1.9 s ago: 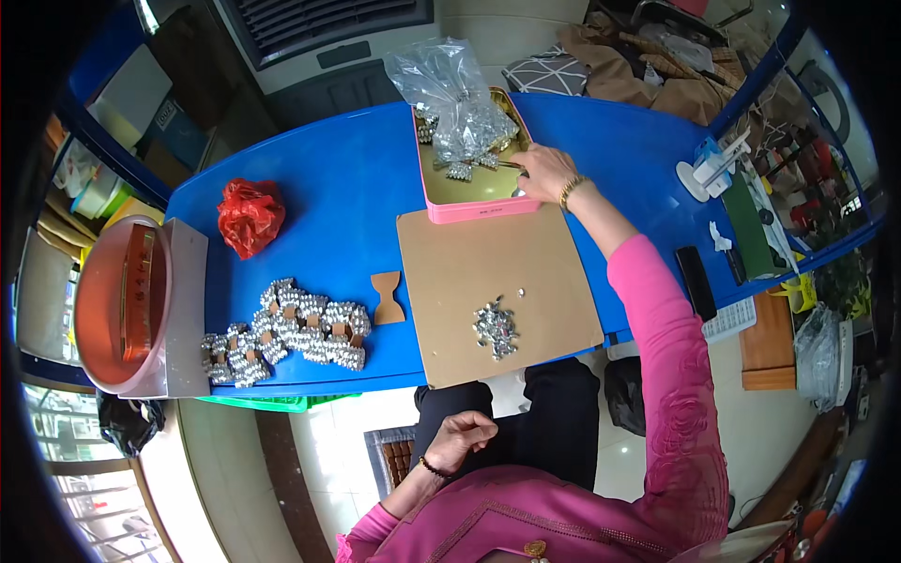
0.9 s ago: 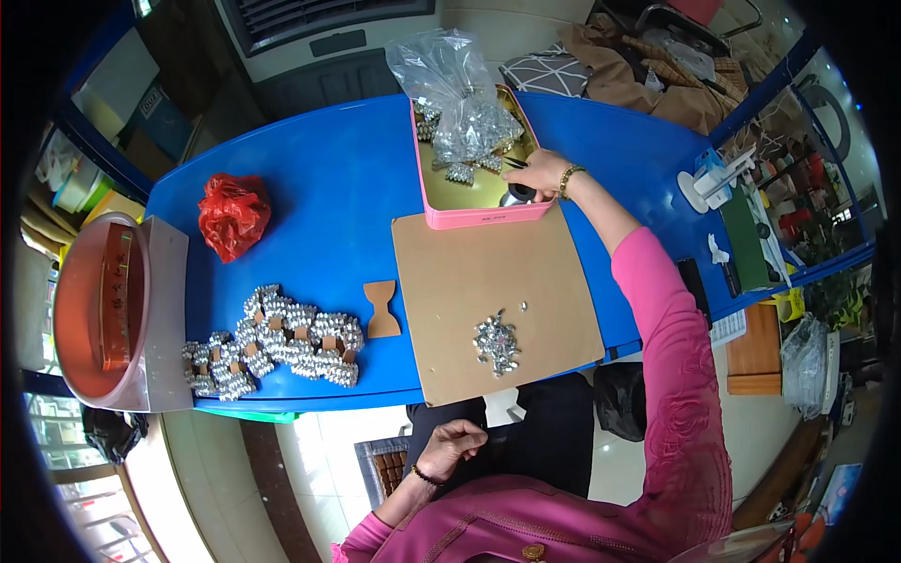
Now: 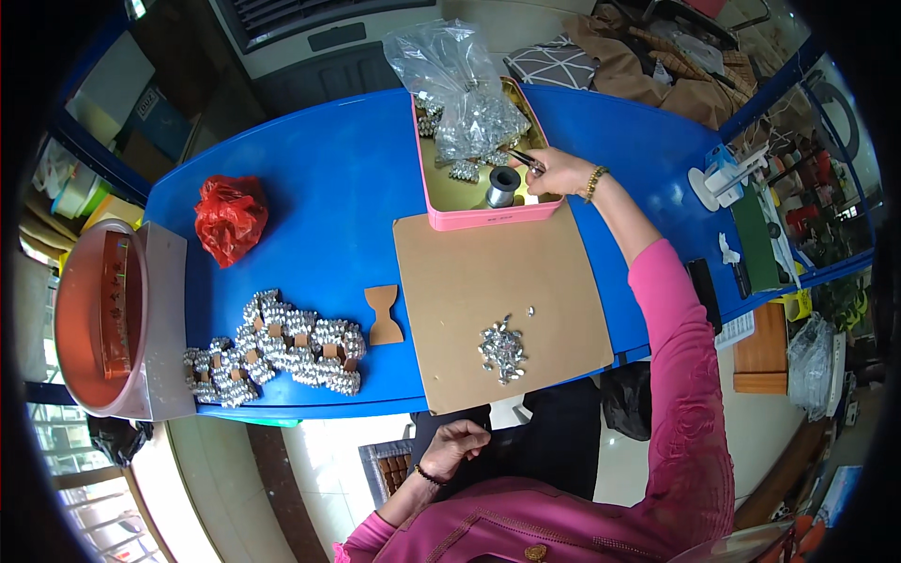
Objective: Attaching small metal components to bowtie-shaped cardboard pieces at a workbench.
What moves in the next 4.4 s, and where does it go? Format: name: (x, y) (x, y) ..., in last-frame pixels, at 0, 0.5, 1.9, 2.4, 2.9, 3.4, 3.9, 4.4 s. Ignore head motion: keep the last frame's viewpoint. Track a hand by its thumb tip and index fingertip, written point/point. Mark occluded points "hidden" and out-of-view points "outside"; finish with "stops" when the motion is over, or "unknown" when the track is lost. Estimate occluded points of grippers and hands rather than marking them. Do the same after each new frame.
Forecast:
thread snips: (527, 160) (532, 134) (548, 160) (546, 211) (543, 260) (590, 408) (607, 445) (620, 474)
spool of silver thread: (501, 187) (500, 165) (501, 197) (498, 170) (479, 198) stops
thin silver thread with needle: hidden hidden (479, 233) (409, 209) (458, 267) (528, 419) (575, 456) (569, 473)
left hand: (486, 438)/(486, 437) (471, 429)/(469, 428) (461, 236)/(467, 239) (406, 205)/(412, 207) (445, 316)/(450, 320) (504, 441)/(509, 442) (525, 472)/(528, 475) (534, 499)/(539, 499)
right hand: (525, 192)/(514, 171) (510, 157)/(511, 154) (521, 181)/(521, 192) (497, 176)/(510, 158) (509, 272)/(505, 261) (560, 413)/(547, 413) (604, 443)/(593, 449) (592, 478)/(584, 483)

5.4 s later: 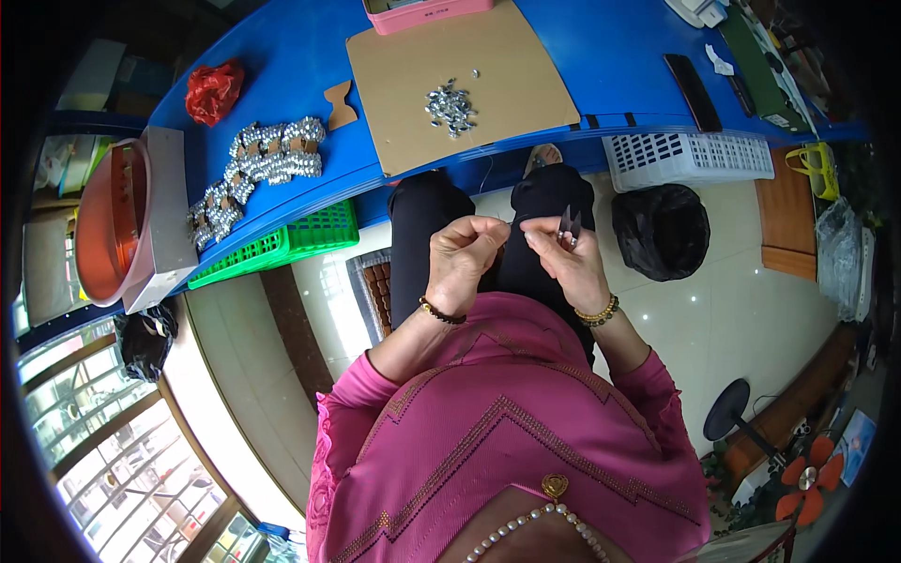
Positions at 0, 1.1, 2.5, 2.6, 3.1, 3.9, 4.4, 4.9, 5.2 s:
thread snips: (569, 229) (549, 221) (551, 223) stops
thin silver thread with needle: (514, 224) (514, 242) (516, 248) stops
left hand: (500, 232)/(503, 232) (507, 246)/(509, 245) (511, 250)/(512, 250) (510, 250)/(512, 251) (508, 251)/(509, 253) (508, 252)/(510, 252) (512, 254)/(516, 254) stops
right hand: (532, 232)/(526, 229) (520, 243)/(529, 252) unknown

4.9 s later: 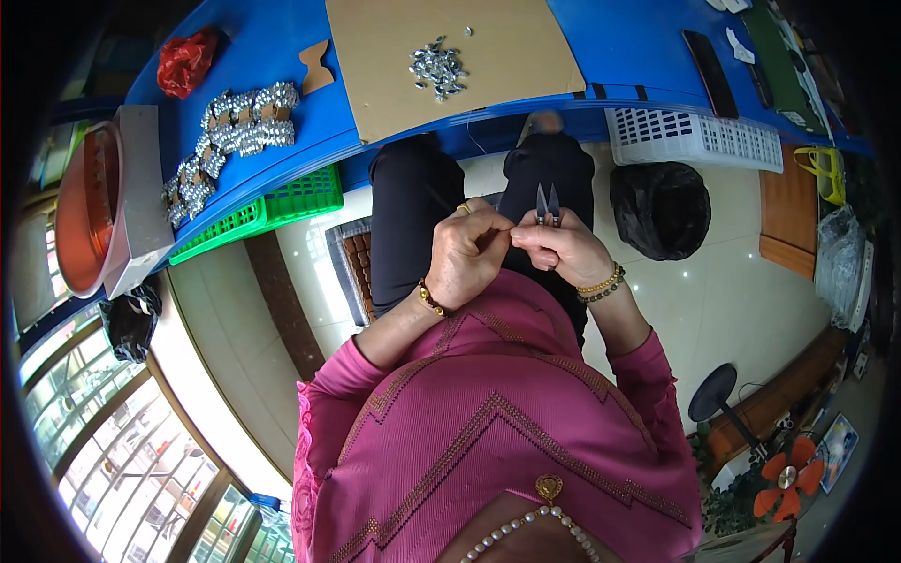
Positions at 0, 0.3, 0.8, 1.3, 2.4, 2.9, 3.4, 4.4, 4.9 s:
thread snips: (547, 208) (548, 208) (552, 205) (564, 210) (561, 209) (553, 206) (531, 221) outside outside
thin silver thread with needle: (511, 229) (512, 229) (513, 225) (519, 226) (524, 218) (512, 215) (508, 206) hidden hidden
left hand: (502, 231)/(509, 230) (504, 230)/(512, 229) (504, 229)/(508, 227) (509, 231)/(512, 228) (514, 239)/(512, 241) (510, 223)/(512, 224) (498, 204)/(502, 203) (164, 231)/(178, 239) (58, 391)/(68, 388)

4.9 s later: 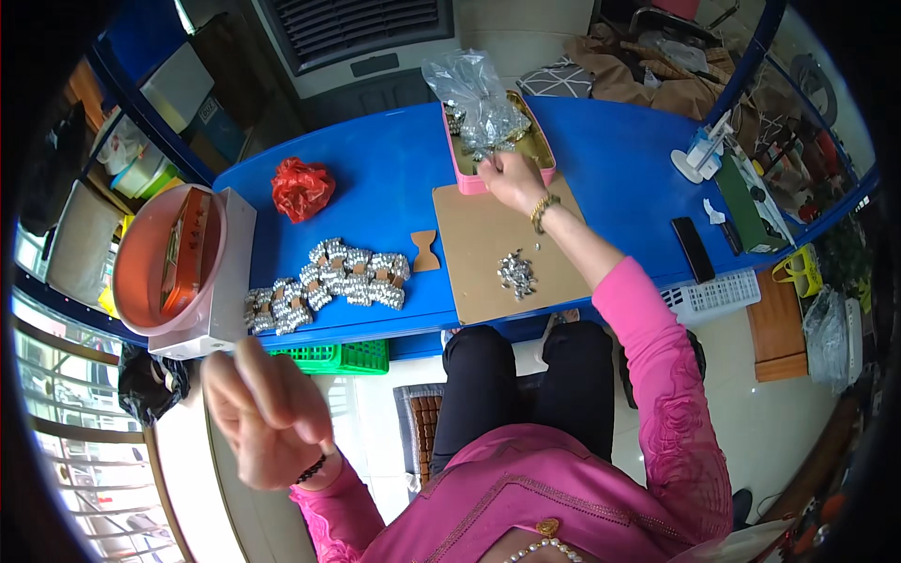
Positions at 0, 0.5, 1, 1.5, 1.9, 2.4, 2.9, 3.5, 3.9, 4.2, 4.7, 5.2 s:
thread snips: (493, 159) (532, 197) (552, 275) (532, 250) (512, 207) (509, 162) (531, 119) (613, 186) (700, 296) (746, 396) (755, 485) (713, 506)
thin silver thread with needle: hidden (281, 317) (311, 383) (305, 393) (288, 406) (247, 413) (234, 388) (271, 416) (491, 404) (621, 375) (666, 316) (615, 298)
left hand: (249, 398)/(250, 403) (172, 396)/(176, 395) (172, 453)/(176, 457) (168, 512)/(169, 510) (150, 548)/(163, 554) unknown
right hand: (486, 165)/(490, 175) (503, 215)/(504, 220) (522, 290)/(518, 293) (521, 255)/(524, 260) (505, 213)/(510, 216) (513, 169)/(517, 172) (534, 130)/(540, 130) (604, 184)/(608, 187) (681, 283)/(676, 282) (732, 380)/(727, 375) (740, 484)/(737, 484) (706, 509)/(701, 514)

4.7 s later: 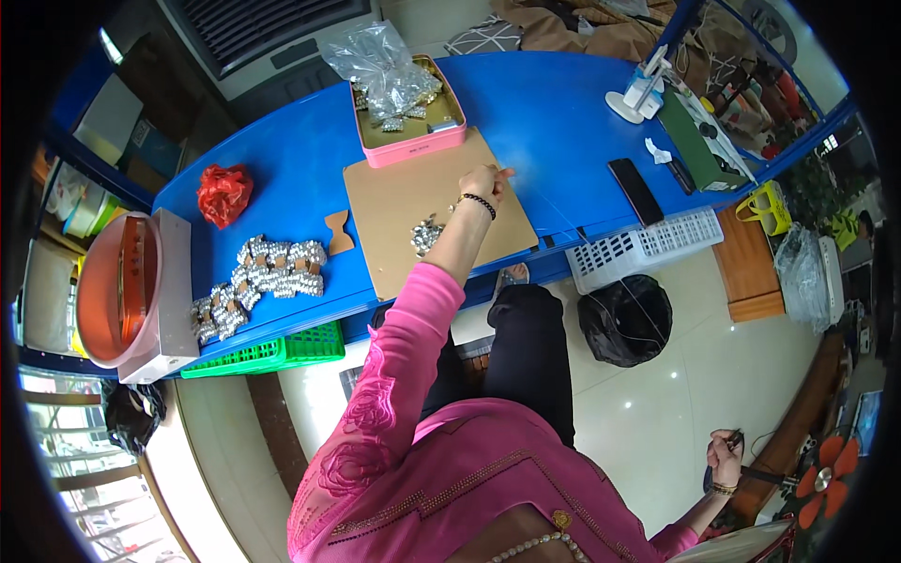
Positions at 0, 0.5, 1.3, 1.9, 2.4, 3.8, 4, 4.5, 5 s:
thread snips: (734, 439) (695, 458) (661, 509) (656, 465) (482, 302) (498, 325) (494, 335) (498, 323) (501, 311)
thin silver thread with needle: (605, 265) (550, 250) (540, 324) (498, 322) (472, 309) (476, 325) (475, 323) (475, 325) (484, 326)
left hand: (496, 166)/(497, 166) (494, 169)/(499, 175) (506, 242)/(509, 243) (484, 292)/(484, 295) (459, 310)/(462, 311) (473, 321)/(474, 326) (469, 321)/(470, 322) (465, 317)/(465, 312) (478, 325)/(478, 331)
right hand: (716, 438)/(713, 439) (687, 461)/(683, 466) (654, 509)/(649, 514) (656, 460)/(657, 474) (489, 297)/(497, 323) (479, 319)/(486, 323) (475, 328)/(482, 333) (479, 319)/(483, 324) (485, 316)/(489, 319)

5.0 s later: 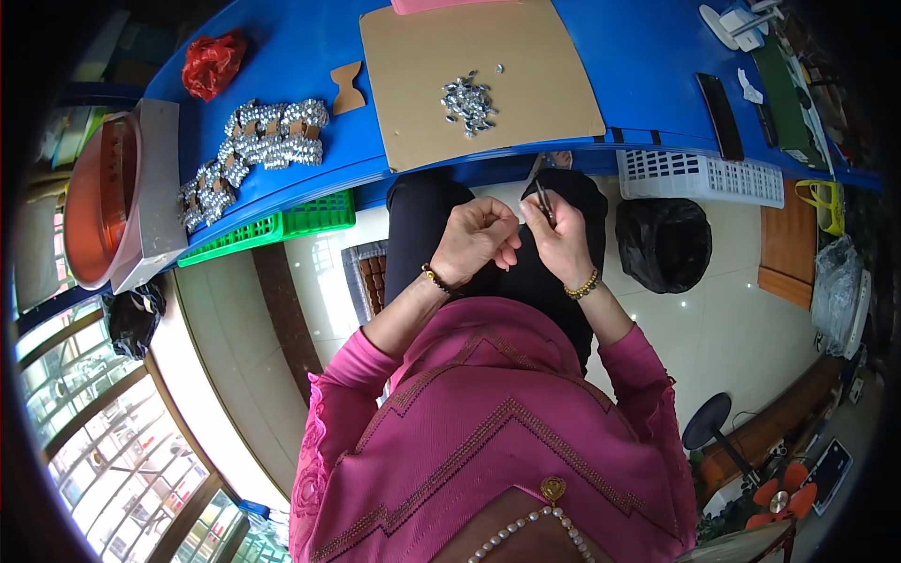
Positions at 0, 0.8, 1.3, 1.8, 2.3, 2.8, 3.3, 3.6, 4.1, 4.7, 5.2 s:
thread snips: (545, 205) (552, 226) (556, 231) (561, 230) (572, 238) (595, 237) (618, 244) (617, 238) (599, 246) (580, 255) (555, 244)
thin silver thread with needle: (521, 220) (523, 210) (536, 231) (538, 236) (515, 241) (532, 229) (542, 232) (545, 236) (532, 260) (533, 262) (524, 256)
left hand: (514, 217)/(512, 224) (517, 212)/(517, 216) (530, 237)/(529, 241) (530, 228)/(532, 236) (497, 212)/(501, 216) (501, 228)/(499, 233) (495, 227)/(491, 228) (501, 242)/(511, 244) (500, 264)/(504, 270) (512, 252)/(515, 248) (521, 254)/(522, 246)
right hand: (524, 207)/(528, 211) (532, 216)/(536, 215) (543, 230)/(551, 230) (546, 236)/(551, 240) (543, 240)/(538, 249) (564, 230)/(558, 245) (582, 232)/(574, 248) (582, 228)/(577, 245) (588, 223)/(586, 243) (570, 246)/(561, 258) (534, 251)/(534, 250)

